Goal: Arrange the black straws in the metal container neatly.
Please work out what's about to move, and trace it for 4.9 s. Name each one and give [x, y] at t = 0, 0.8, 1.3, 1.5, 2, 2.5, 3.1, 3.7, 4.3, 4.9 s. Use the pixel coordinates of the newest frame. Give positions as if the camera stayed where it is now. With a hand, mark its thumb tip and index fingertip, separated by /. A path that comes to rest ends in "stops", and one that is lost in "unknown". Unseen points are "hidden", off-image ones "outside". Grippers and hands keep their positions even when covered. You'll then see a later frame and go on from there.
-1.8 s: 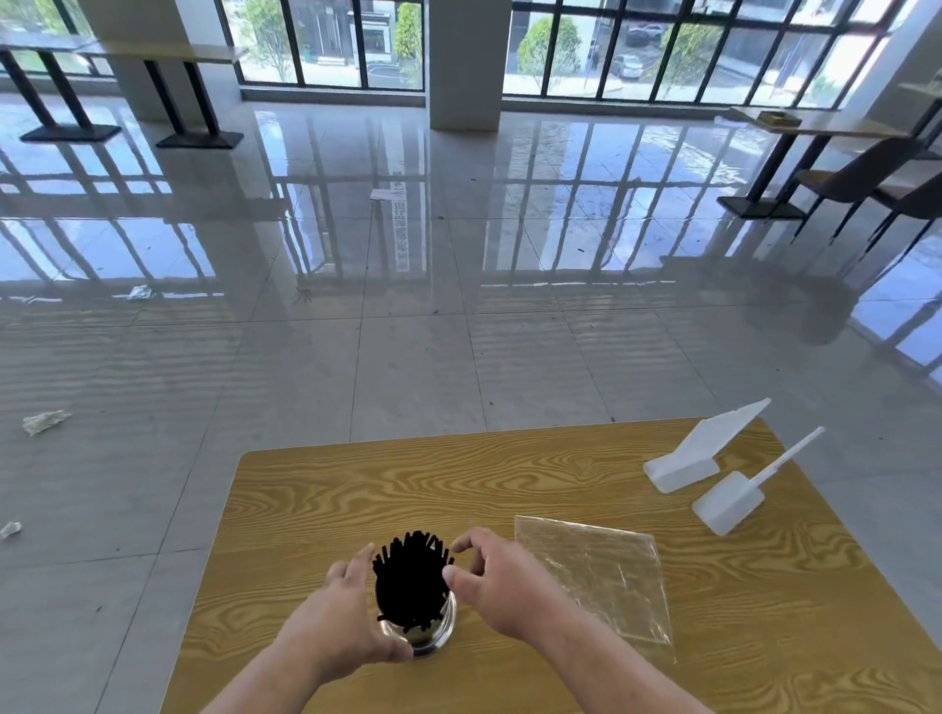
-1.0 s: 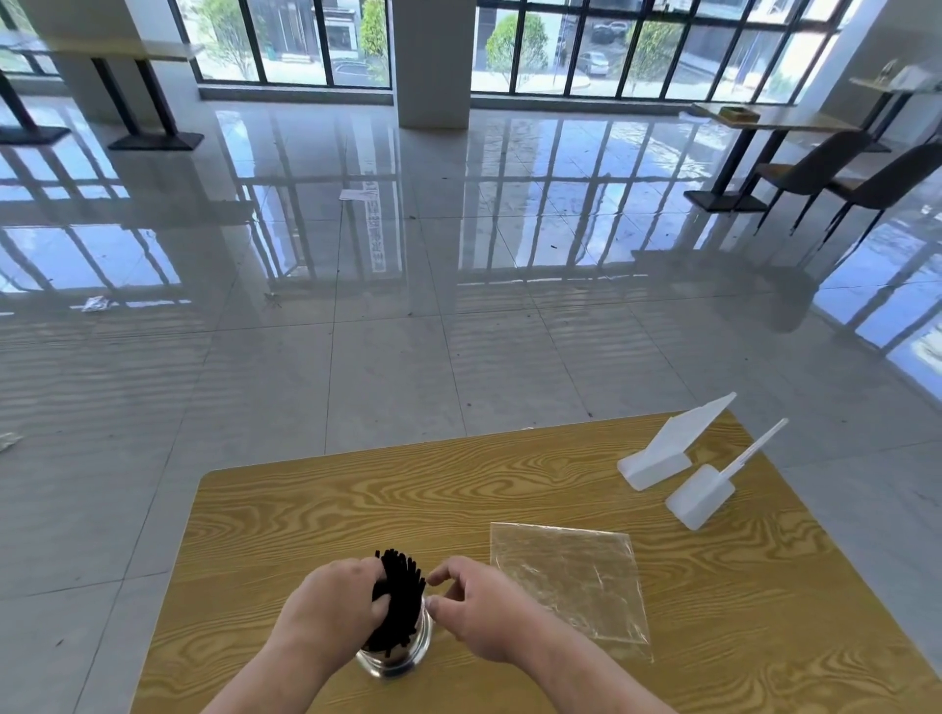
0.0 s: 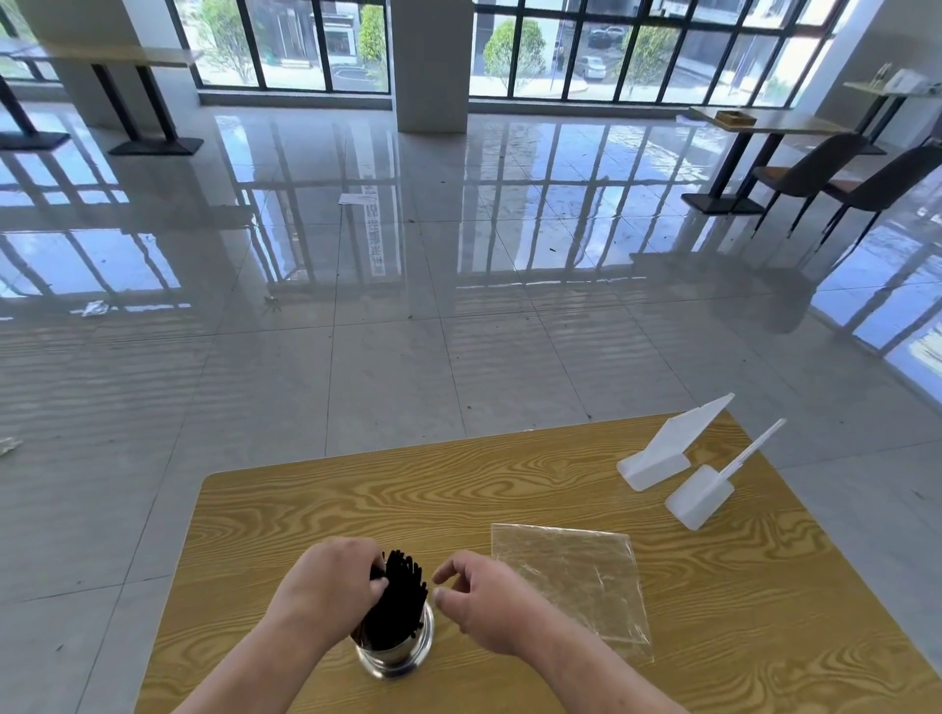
bunch of black straws: [378, 571] [359, 542] [353, 503] [364, 486] [406, 521] [422, 530] hidden hidden hidden hidden
left hand: [386, 570]/[384, 572] [353, 520]/[343, 528] [334, 481]/[332, 470] [327, 475]/[324, 473] [350, 534]/[355, 535] [367, 573]/[359, 568] [384, 646]/[341, 543] [413, 626]/[396, 548] [388, 594]/[381, 595] [368, 570]/[363, 577]
right hand: [433, 591]/[433, 584] [422, 583]/[419, 586] [420, 571]/[417, 570] [392, 564]/[401, 574] [422, 489]/[411, 511] [420, 491]/[407, 531] [401, 562]/[409, 550] [398, 597]/[396, 588] [409, 593]/[406, 587] [411, 588]/[409, 593]

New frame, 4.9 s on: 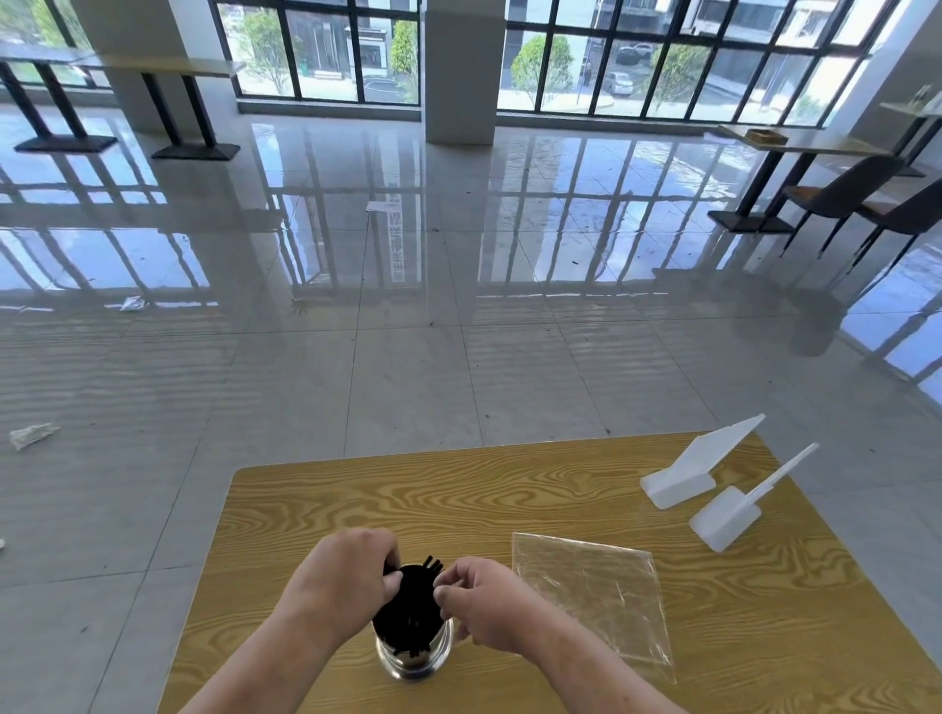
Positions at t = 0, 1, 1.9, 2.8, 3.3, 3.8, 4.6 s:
bunch of black straws: [391, 571] [374, 532] [435, 481] [442, 562] [446, 538] [433, 565] hidden
left hand: [399, 568]/[394, 575] [368, 518]/[368, 510] [378, 500]/[375, 497] [366, 635]/[350, 567] [392, 656]/[362, 569] [408, 649]/[373, 554] [419, 626]/[413, 596]
right hand: [439, 589]/[436, 594] [448, 581]/[442, 588] [455, 484]/[434, 502] [434, 534]/[463, 575] [444, 504]/[447, 538] [409, 560]/[424, 574] [424, 582]/[450, 568]

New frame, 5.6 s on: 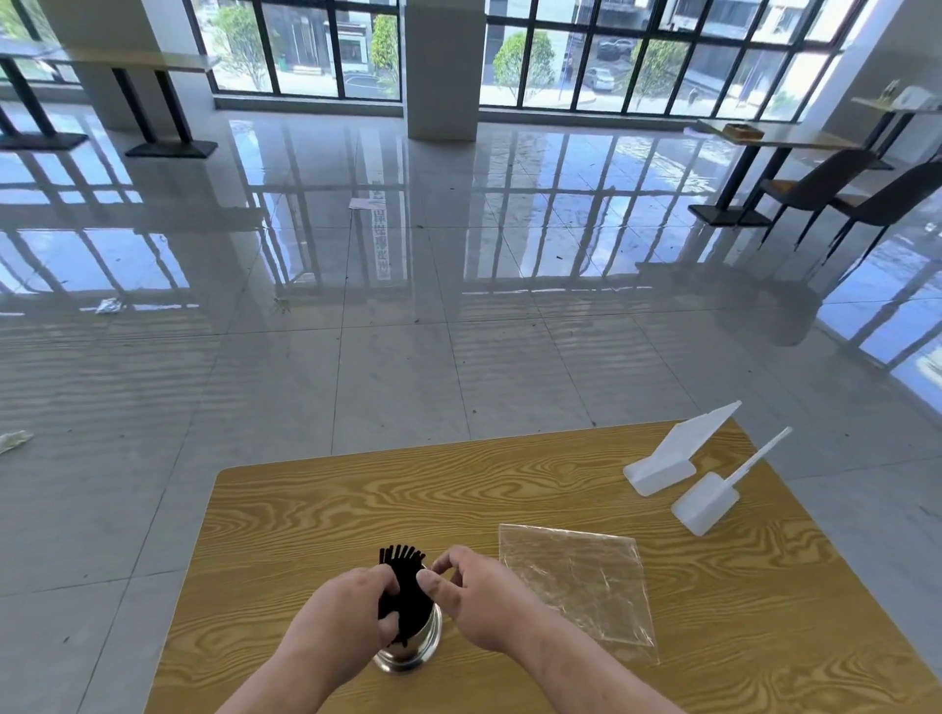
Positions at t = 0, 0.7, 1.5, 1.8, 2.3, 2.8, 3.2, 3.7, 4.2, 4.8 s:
bunch of black straws: hidden [380, 579] [363, 539] [357, 474] [423, 466] [441, 523] [428, 540] hidden hidden hidden
left hand: [400, 615]/[397, 603] [387, 577]/[385, 580] [348, 536]/[358, 517] [331, 481]/[327, 479] [366, 490]/[367, 487] [380, 565]/[379, 549] [372, 594]/[350, 565] [409, 643]/[375, 546] [414, 605]/[405, 581] [403, 604]/[403, 580]
right hand: [421, 570]/[434, 573] [423, 568]/[432, 576] [426, 554]/[429, 573] [430, 547]/[434, 571] [416, 482]/[394, 503] [447, 482]/[424, 513] [410, 509]/[425, 549] [404, 542]/[410, 540] [420, 566]/[426, 565] [421, 574]/[426, 580]

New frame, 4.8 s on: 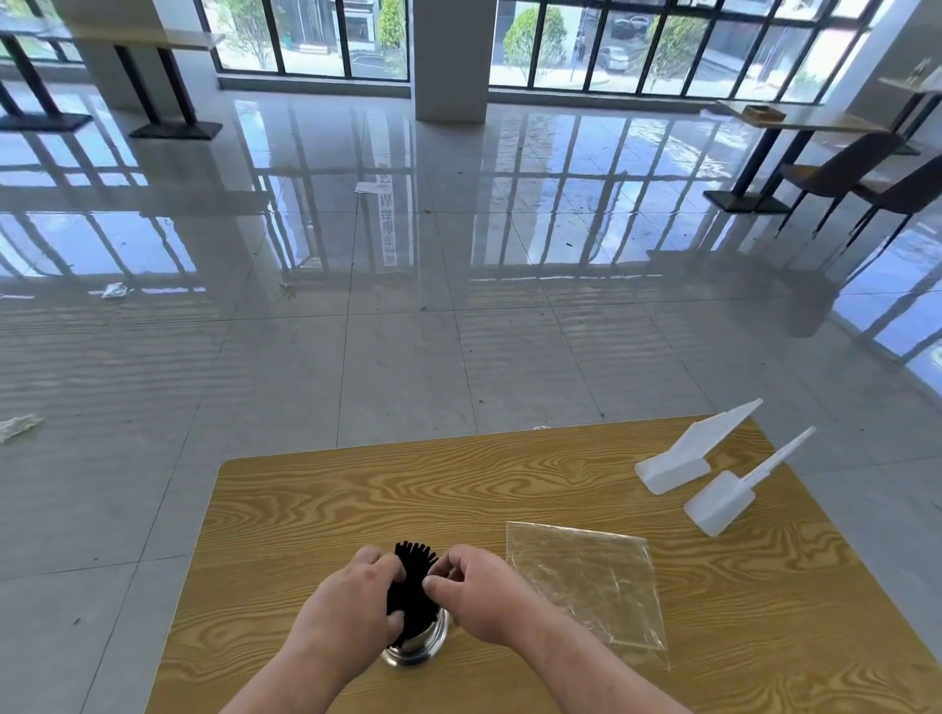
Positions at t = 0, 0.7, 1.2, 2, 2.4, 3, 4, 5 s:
bunch of black straws: hidden [390, 580] [379, 534] [444, 519] [446, 558] hidden hidden hidden
left hand: [408, 608]/[408, 583] [400, 580]/[389, 589] [371, 524]/[367, 515] [379, 552]/[378, 551] [387, 628]/[361, 555] [406, 642]/[374, 567] [391, 621]/[388, 620] [377, 570]/[371, 578]
right hand: [426, 578]/[431, 583] [423, 581]/[427, 589] [425, 582]/[427, 591] [463, 481]/[440, 514] [435, 520]/[450, 568] [418, 581]/[430, 571] [419, 585]/[423, 577] [429, 594]/[427, 598]

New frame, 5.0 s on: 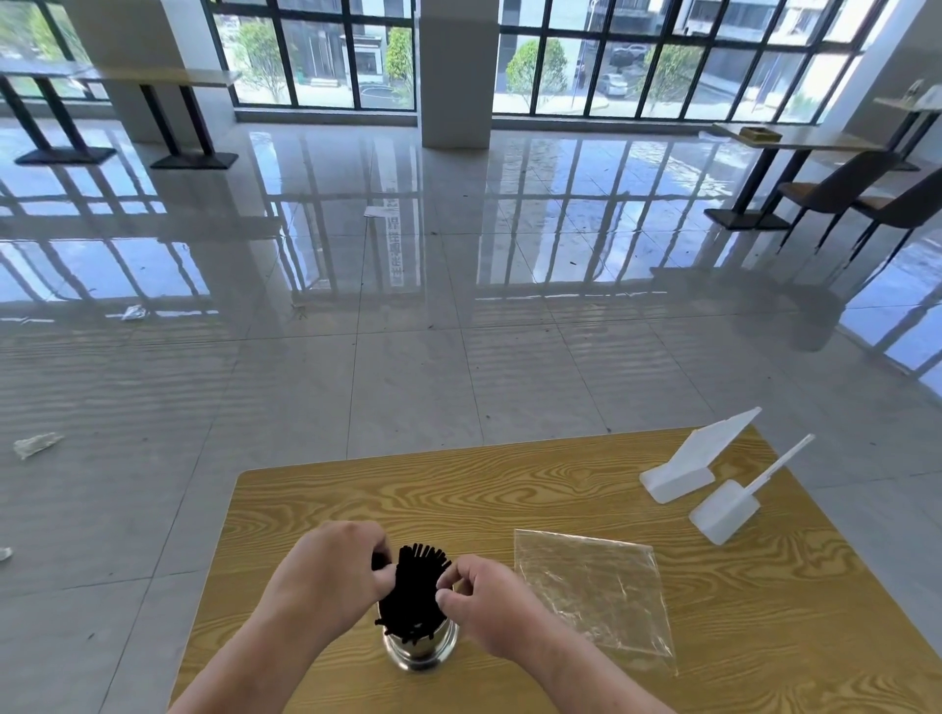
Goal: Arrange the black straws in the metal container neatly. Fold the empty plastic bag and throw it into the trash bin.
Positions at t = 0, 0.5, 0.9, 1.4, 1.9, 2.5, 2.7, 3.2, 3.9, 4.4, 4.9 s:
bunch of black straws: [384, 565] [392, 539] [411, 483] [458, 528] [446, 560] hidden hidden hidden hidden hidden hidden
left hand: [392, 565]/[386, 573] [374, 522]/[373, 518] [361, 485]/[363, 482] [389, 569]/[390, 564] [404, 585]/[392, 570] [429, 580]/[418, 559] [455, 570]/[442, 548] [527, 570]/[514, 544] [584, 597]/[564, 567] [561, 609]/[529, 563] [593, 614]/[535, 569]
right hand: [440, 592]/[439, 596] [448, 583]/[444, 591] [436, 559]/[433, 568] [477, 491]/[455, 516] [422, 545]/[442, 564] [450, 569]/[464, 548] [478, 567]/[493, 546] [559, 571]/[569, 557] [638, 595]/[645, 589] [639, 604]/[654, 586] [609, 602]/[623, 581]

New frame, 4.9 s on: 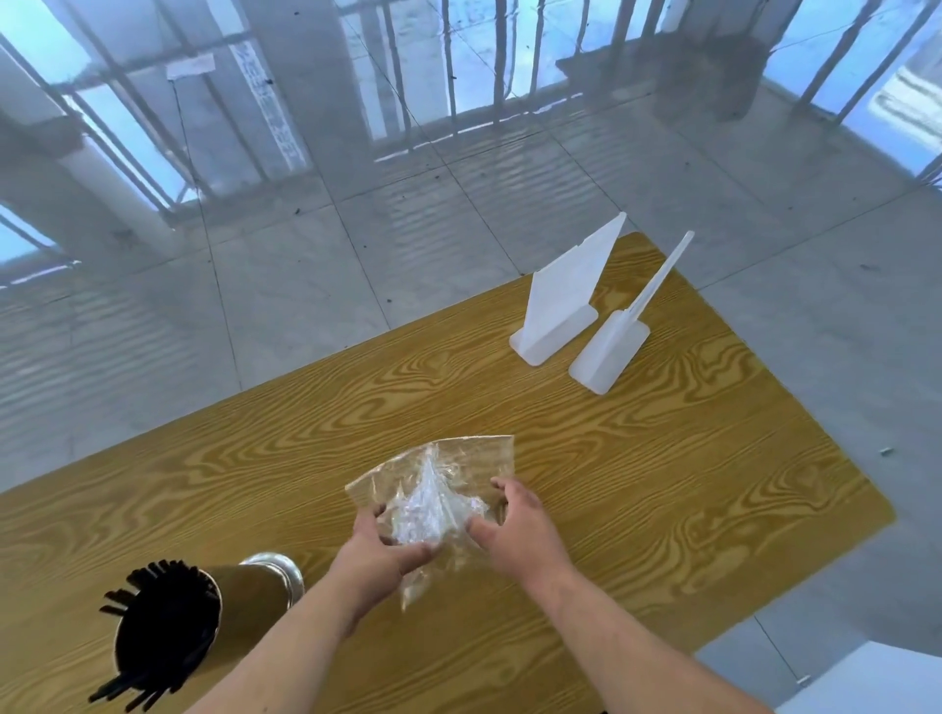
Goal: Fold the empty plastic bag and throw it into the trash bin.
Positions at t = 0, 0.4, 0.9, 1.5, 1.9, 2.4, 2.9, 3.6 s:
clear plastic bag: [434, 504] [427, 511] [352, 633] outside outside outside [632, 686] [622, 672]
left hand: [441, 543]/[385, 498] [458, 566]/[435, 522] [380, 706]/[340, 534] outside outside [654, 656]/[640, 578] [662, 647]/[655, 565] [653, 648]/[659, 578]
right hand: [466, 516]/[493, 476] [449, 494]/[418, 508] [358, 636]/[328, 642] outside outside outside [640, 684]/[639, 692] [624, 675]/[635, 674]

